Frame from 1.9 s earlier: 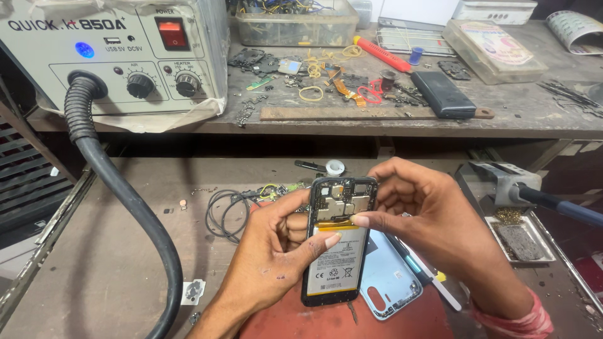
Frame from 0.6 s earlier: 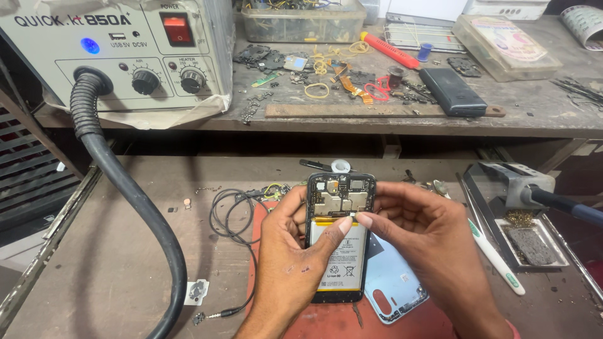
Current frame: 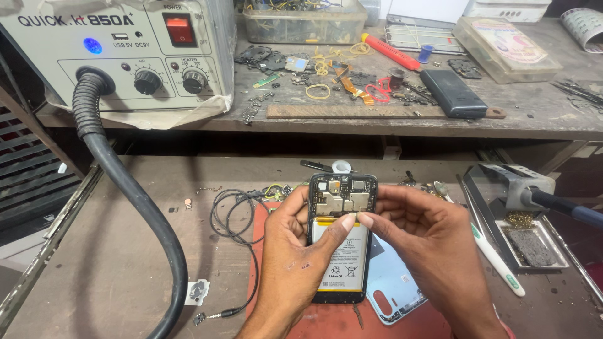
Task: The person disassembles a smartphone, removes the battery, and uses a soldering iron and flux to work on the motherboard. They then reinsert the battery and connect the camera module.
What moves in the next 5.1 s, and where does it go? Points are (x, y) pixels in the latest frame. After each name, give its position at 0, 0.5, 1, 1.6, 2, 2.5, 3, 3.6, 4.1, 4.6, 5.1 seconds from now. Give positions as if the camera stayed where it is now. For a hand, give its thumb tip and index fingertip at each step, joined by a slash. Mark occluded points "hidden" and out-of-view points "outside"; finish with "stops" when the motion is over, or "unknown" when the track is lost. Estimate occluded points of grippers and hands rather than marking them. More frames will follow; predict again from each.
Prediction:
opened smartphone with exposed battery: (340, 237) (339, 237) (337, 234) (337, 236) (335, 238) (337, 239) (334, 241) (358, 225) (419, 177) (423, 179) (417, 188)
left hand: (352, 220)/(345, 200) (352, 220)/(347, 200) (349, 219)/(339, 196) (350, 215)/(343, 194) (349, 214)/(341, 193) (348, 212)/(343, 194) (344, 212)/(339, 193) (365, 195)/(360, 175) (438, 138)/(436, 122) (442, 149)/(443, 128) (437, 160)/(435, 140)
right hand: (365, 221)/(367, 193) (364, 220)/(366, 192) (365, 215)/(364, 189) (360, 215)/(363, 196) (360, 215)/(361, 194) (362, 214)/(363, 194) (356, 214)/(358, 193) (504, 110)/(507, 102) (504, 56)/(503, 47) (477, 72)/(473, 55) (468, 71)/(473, 63)

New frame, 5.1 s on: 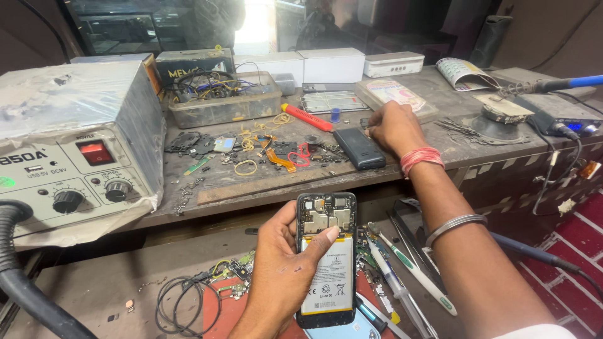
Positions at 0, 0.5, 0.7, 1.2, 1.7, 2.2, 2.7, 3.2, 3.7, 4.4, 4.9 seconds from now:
opened smartphone with exposed battery: (326, 259) (320, 267) (311, 275) (294, 296) (274, 327) (260, 329) (260, 331) (259, 332) (257, 335) (256, 331) (256, 329)
black motherboard cover with camera lenses: (367, 125) (377, 107) (370, 103) (339, 123) (287, 164) (282, 188) (272, 239) (271, 246) (281, 232) (272, 248) (273, 242)
left hand: (337, 231)/(334, 212) (332, 238)/(329, 220) (321, 249)/(316, 225) (303, 269)/(298, 244) (285, 296)/(277, 268) (268, 298)/(263, 276) (261, 290)/(264, 274) (261, 289)/(264, 279) (253, 282)/(264, 281) (263, 292)/(262, 277) (274, 303)/(264, 274)
right hand: (368, 132)/(371, 124) (391, 92)/(391, 91) (387, 92)/(387, 95) (361, 116)/(358, 113) (310, 165)/(307, 158) (305, 188)/(300, 182) (296, 236)/(289, 228) (293, 242)/(286, 237) (304, 229)/(296, 222) (298, 246)/(289, 238) (298, 243)/(293, 227)

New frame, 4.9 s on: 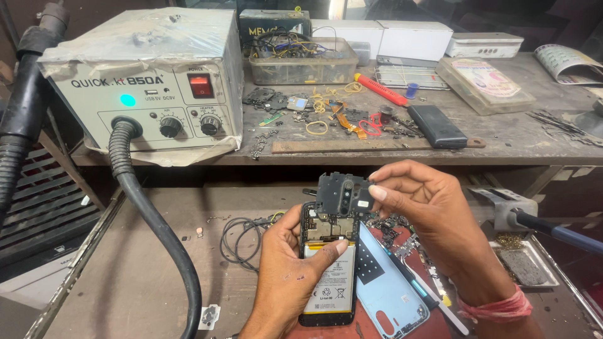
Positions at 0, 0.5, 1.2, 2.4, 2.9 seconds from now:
black motherboard cover with camera lenses: (344, 195) (328, 222) stops
right hand: (377, 194)/(372, 181) (361, 219)/(356, 207) stops

